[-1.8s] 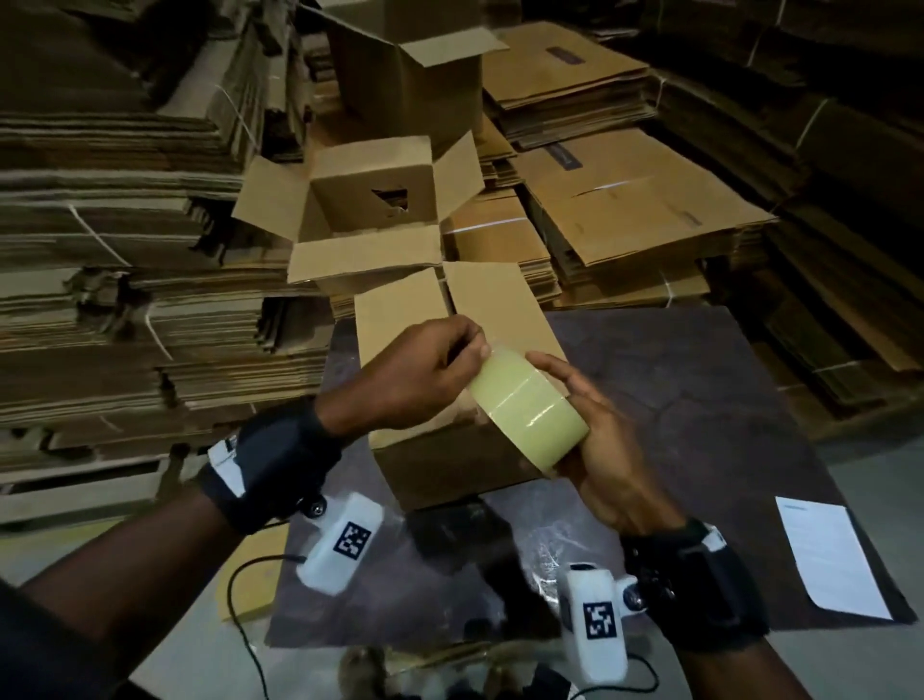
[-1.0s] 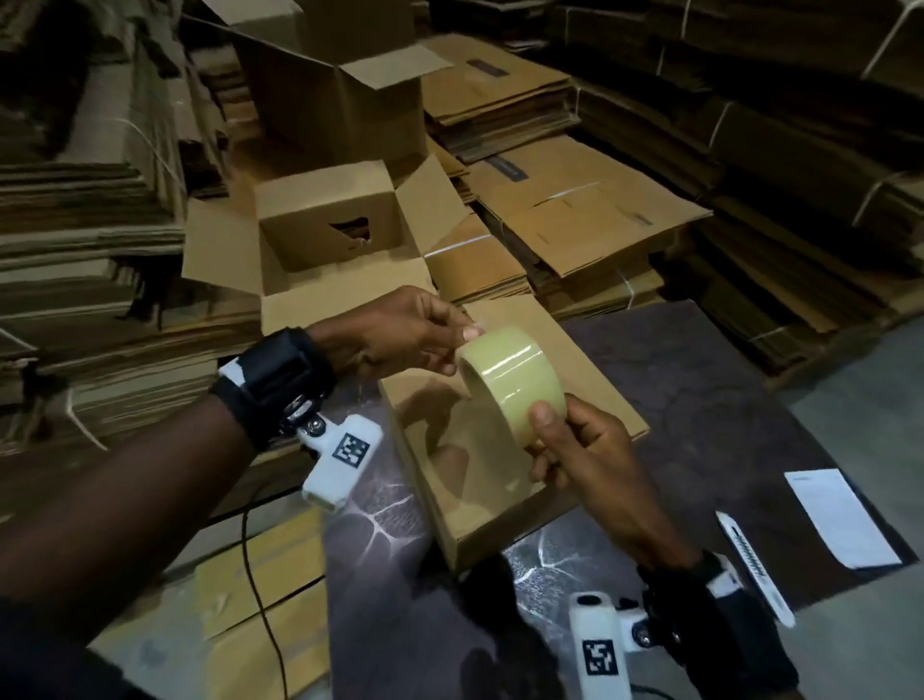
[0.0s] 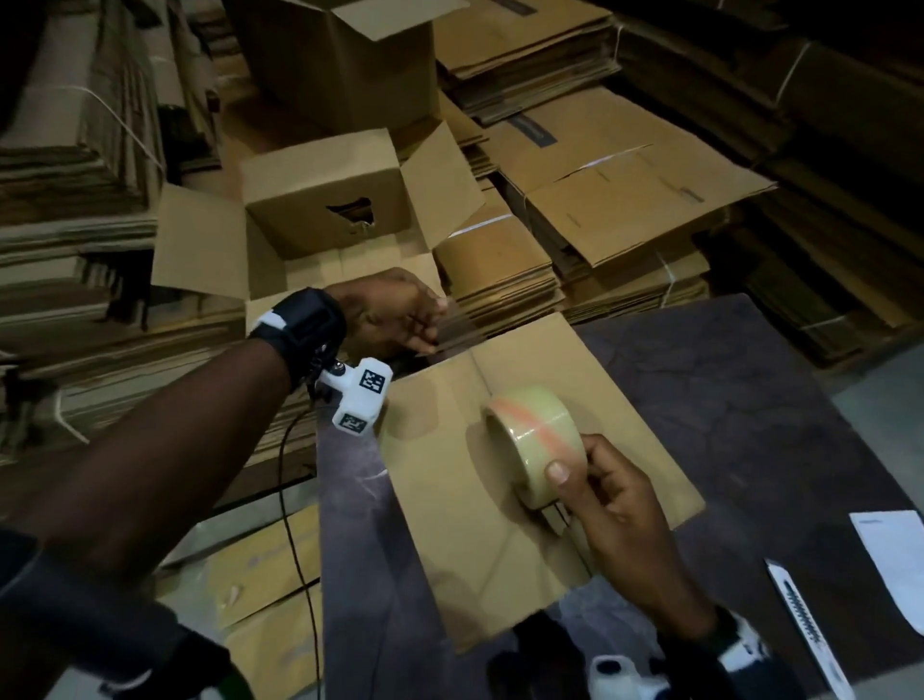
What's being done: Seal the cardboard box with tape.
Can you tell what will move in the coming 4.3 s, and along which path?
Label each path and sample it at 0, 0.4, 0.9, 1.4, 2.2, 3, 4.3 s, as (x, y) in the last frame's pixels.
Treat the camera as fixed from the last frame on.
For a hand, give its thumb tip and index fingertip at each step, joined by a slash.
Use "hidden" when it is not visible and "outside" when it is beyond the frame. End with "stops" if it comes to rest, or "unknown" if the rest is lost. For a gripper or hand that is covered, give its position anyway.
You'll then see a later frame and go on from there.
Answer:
roll of clear packing tape: (536, 445) (538, 435) (543, 431) (558, 466) (650, 648) (661, 669) outside
cardboard box with closed flaps: (527, 469) (530, 474) (530, 472) (527, 468) (534, 478) (533, 502) (551, 497)
left hand: (445, 313)/(447, 321) (450, 340)/(446, 350) (481, 337)/(447, 348) (489, 334)/(478, 350) (490, 340)/(471, 339) (549, 566)/(557, 453) (530, 569)/(611, 533)
right hand: (557, 464)/(544, 459) (545, 441)/(539, 426) (561, 447)/(547, 443) (573, 457)/(576, 499) (639, 584)/(638, 613) (671, 609)/(644, 611) (640, 675)/outside

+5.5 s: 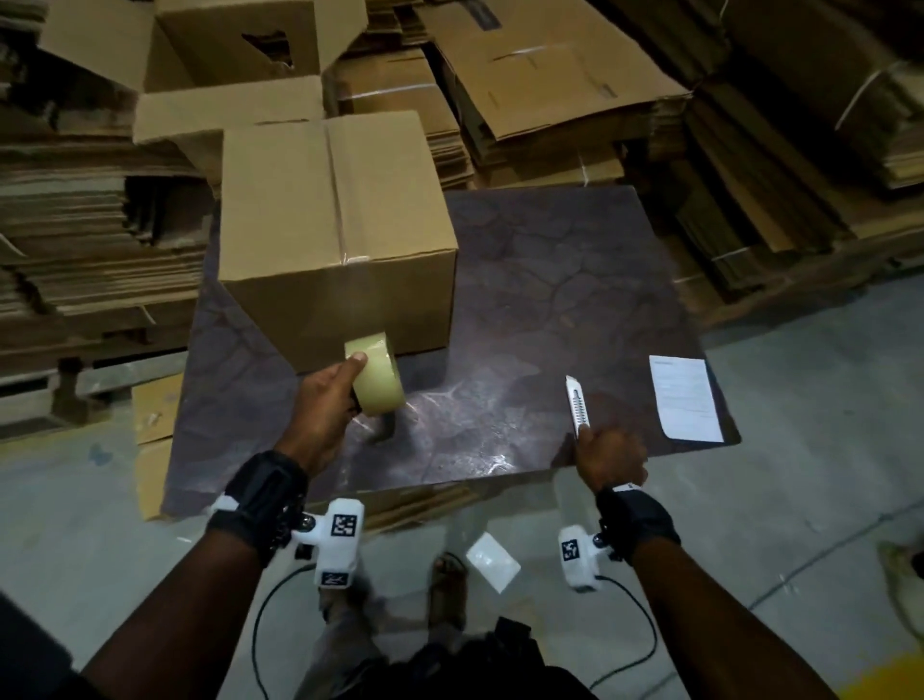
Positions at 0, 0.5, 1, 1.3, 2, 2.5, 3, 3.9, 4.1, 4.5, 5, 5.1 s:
roll of clear packing tape: (375, 374) (379, 372) (391, 371) (392, 371) (386, 371) (386, 402) (441, 409) (538, 400) (535, 403) (547, 409) (546, 418) (546, 418)
white utility knife: (579, 408) (526, 358) (365, 311) (366, 308) (390, 310) (443, 310) (533, 370) (613, 405) (613, 402) (623, 415) stops
left hand: (360, 357)/(374, 366) (353, 326)/(370, 367) (352, 333)/(358, 379) (349, 332)/(353, 380) (347, 327)/(367, 377) (358, 365)/(373, 397) (437, 377)/(447, 411) (577, 431)/(569, 429) (574, 435)/(564, 431) (552, 402)/(547, 387) (317, 280)/(314, 249) (330, 282)/(326, 232)
right hand: (584, 428)/(603, 436) (539, 379)/(538, 374) (397, 323)/(390, 304) (395, 319)/(400, 309) (418, 321)/(431, 315) (463, 320)/(465, 310) (545, 392)/(534, 395) (640, 420)/(635, 424) (632, 421)/(625, 423) (585, 390)/(588, 380) (393, 273)/(401, 239) (392, 267)/(400, 233)

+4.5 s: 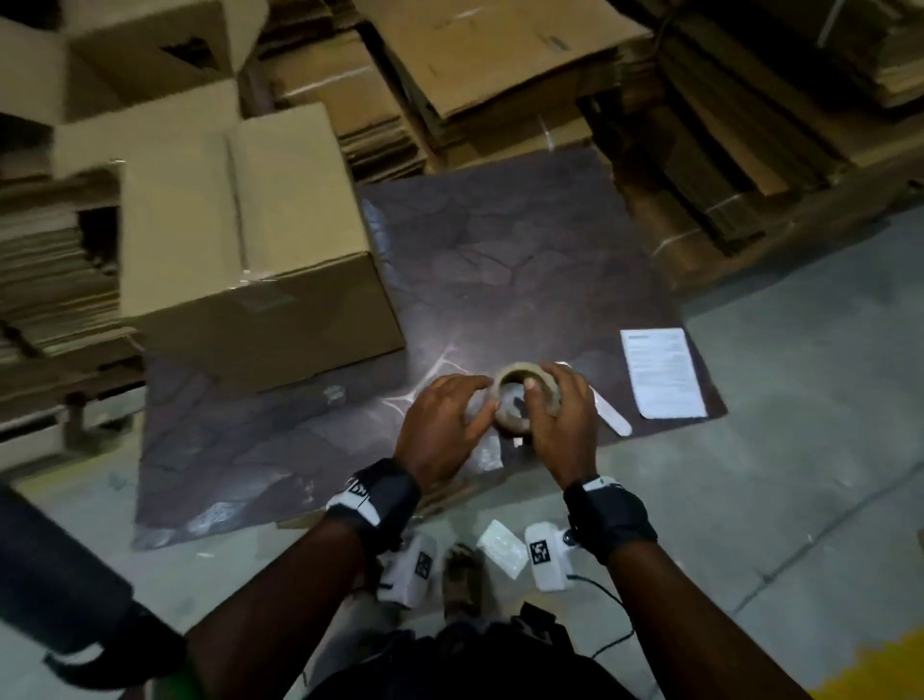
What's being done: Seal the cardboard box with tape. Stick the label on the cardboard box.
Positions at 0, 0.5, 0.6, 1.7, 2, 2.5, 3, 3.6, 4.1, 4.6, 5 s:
white printed shipping label: (663, 372) (663, 372) (663, 372) (663, 372) (663, 372) (663, 372) (658, 372) (683, 382) (616, 364) (415, 431) (279, 468)
left hand: (495, 401)/(492, 384) (211, 307)/(207, 275) (231, 307)/(223, 253) (276, 353)/(294, 306) (309, 378)/(320, 325) (506, 385)/(506, 375) (626, 368)/(621, 362) (605, 370)/(602, 364) (567, 349)/(554, 335) (357, 382)/(361, 384) (225, 437)/(226, 449)
right hand: (534, 382)/(539, 370) (298, 288)/(304, 249) (303, 280)/(308, 242) (320, 276)/(313, 238) (358, 304)/(361, 255) (577, 370)/(591, 361) (664, 397)/(714, 410) (682, 409)/(711, 411) (628, 411)/(630, 403) (450, 407)/(474, 380) (246, 438)/(248, 425)

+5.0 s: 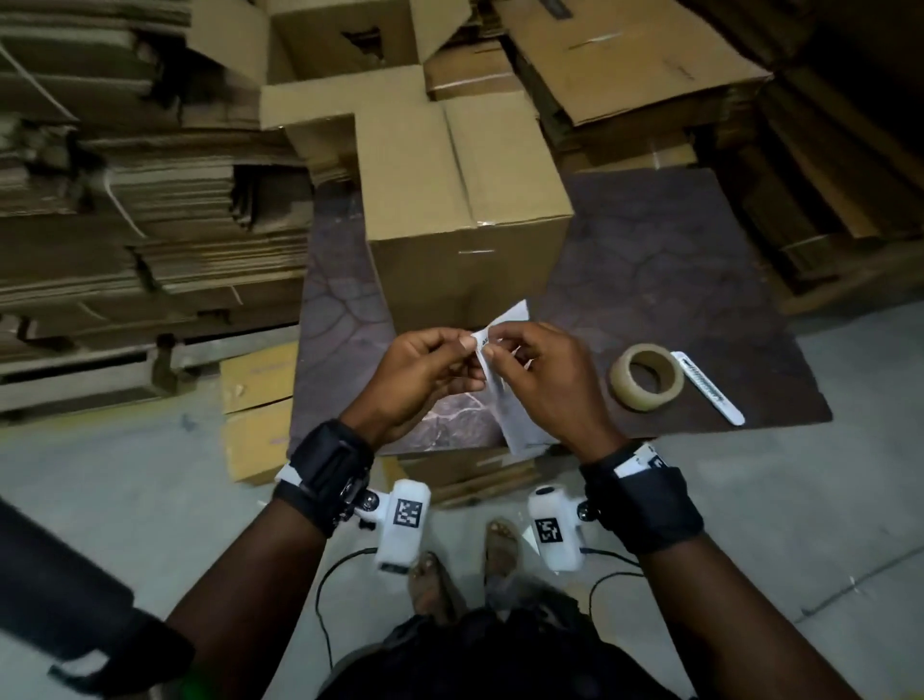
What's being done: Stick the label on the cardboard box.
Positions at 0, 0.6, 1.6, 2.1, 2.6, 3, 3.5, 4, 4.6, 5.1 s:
white printed shipping label: (508, 378) (487, 322) (479, 331) (469, 331) (466, 311) (473, 312) (482, 303) (483, 303) (489, 320) (492, 349)
left hand: (472, 343)/(485, 349) (493, 316)/(507, 318) (496, 299)/(504, 305) (468, 301)/(481, 307) (476, 303)/(481, 308) (476, 302)/(483, 305) (468, 295)/(480, 297) (465, 292)/(475, 293) (469, 290)/(483, 287) (478, 285)/(484, 289)
right hand: (493, 346)/(491, 337) (508, 319)/(507, 310) (500, 318)/(499, 301) (489, 312)/(482, 293) (488, 304)/(484, 298) (496, 299)/(487, 298) (497, 290)/(485, 294) (496, 286)/(483, 291) (485, 287)/(489, 250) (499, 273)/(503, 268)

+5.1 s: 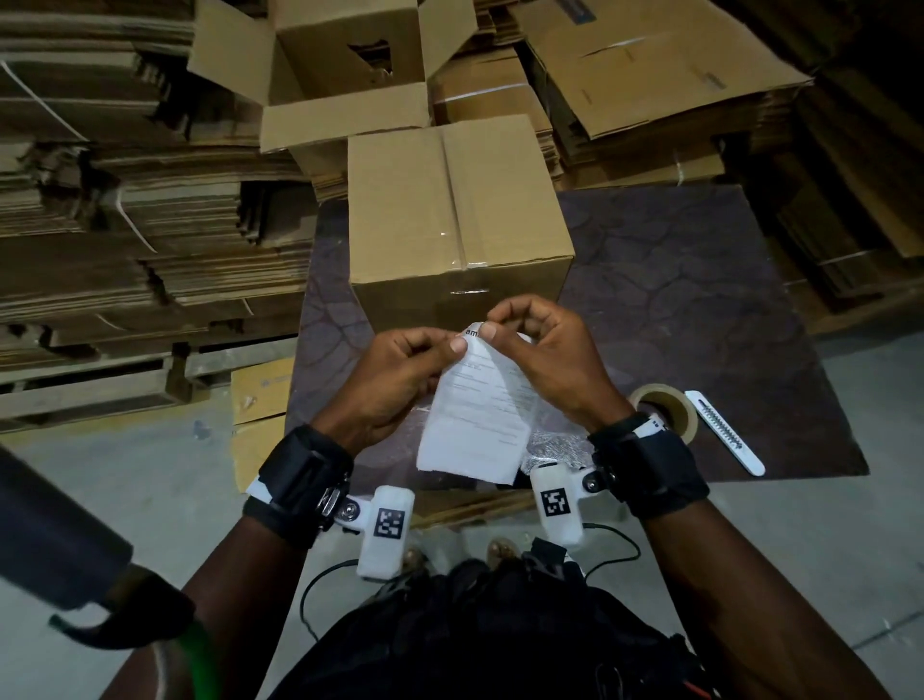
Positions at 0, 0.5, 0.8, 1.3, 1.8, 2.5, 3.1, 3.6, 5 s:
white printed shipping label: (478, 407) (464, 374) (464, 378) (478, 373) (482, 362) (498, 326) (501, 320) (490, 352) (489, 366)
left hand: (461, 342)/(469, 344) (433, 317)/(428, 297) (430, 311)/(421, 299) (495, 342)/(498, 324) (500, 342)/(504, 322) (483, 324)/(486, 314) (485, 326)/(489, 326) (486, 329)/(495, 332) (472, 294)/(491, 298)
right hand: (485, 328)/(490, 321) (505, 330)/(507, 308) (507, 324)/(505, 309) (508, 323)/(503, 318) (514, 324)/(502, 322) (503, 330)/(493, 321) (502, 331)/(494, 324) (510, 325)/(502, 330) (512, 331)/(523, 294)

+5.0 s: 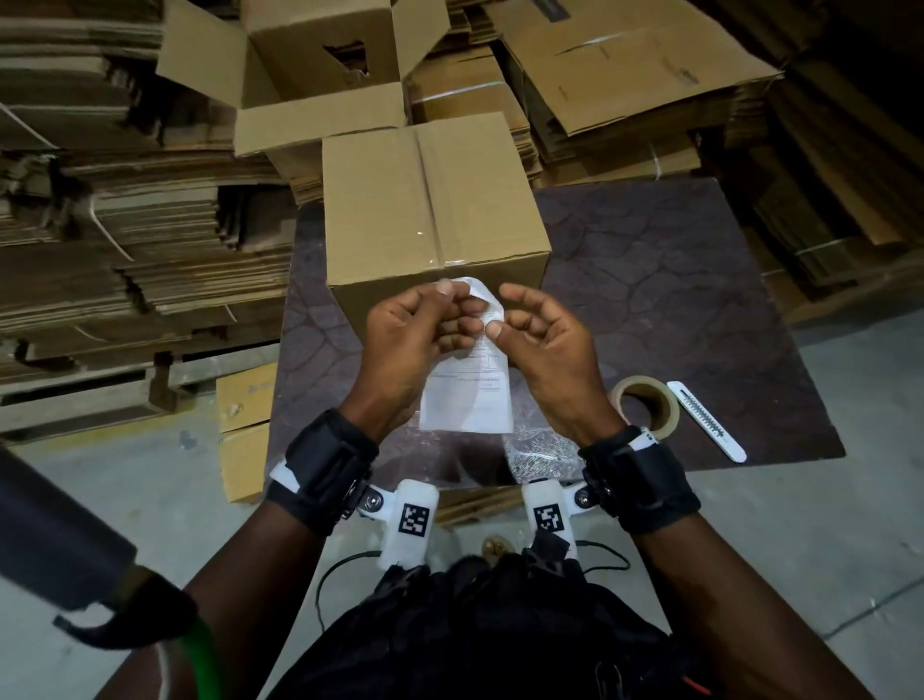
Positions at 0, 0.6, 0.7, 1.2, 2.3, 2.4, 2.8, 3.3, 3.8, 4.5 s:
white printed shipping label: (468, 364) (479, 305) (478, 304) (501, 293) (464, 346) (464, 341) (461, 353) (458, 353) (457, 324) (489, 307)
left hand: (447, 292)/(467, 295) (432, 334)/(441, 333) (422, 313)/(438, 311) (463, 342)/(468, 331) (457, 336)/(467, 339) (457, 333)/(468, 334) (460, 331)/(476, 334) (468, 333)/(479, 342) (470, 329)/(479, 336) (445, 319)/(451, 325)
right hand: (490, 328)/(499, 291) (521, 312)/(523, 291) (508, 324)/(506, 308) (515, 313)/(517, 308) (471, 351)/(468, 334) (471, 350)/(468, 332) (476, 343)/(473, 327) (479, 336)/(475, 331) (483, 328)/(482, 334) (499, 319)/(498, 327)

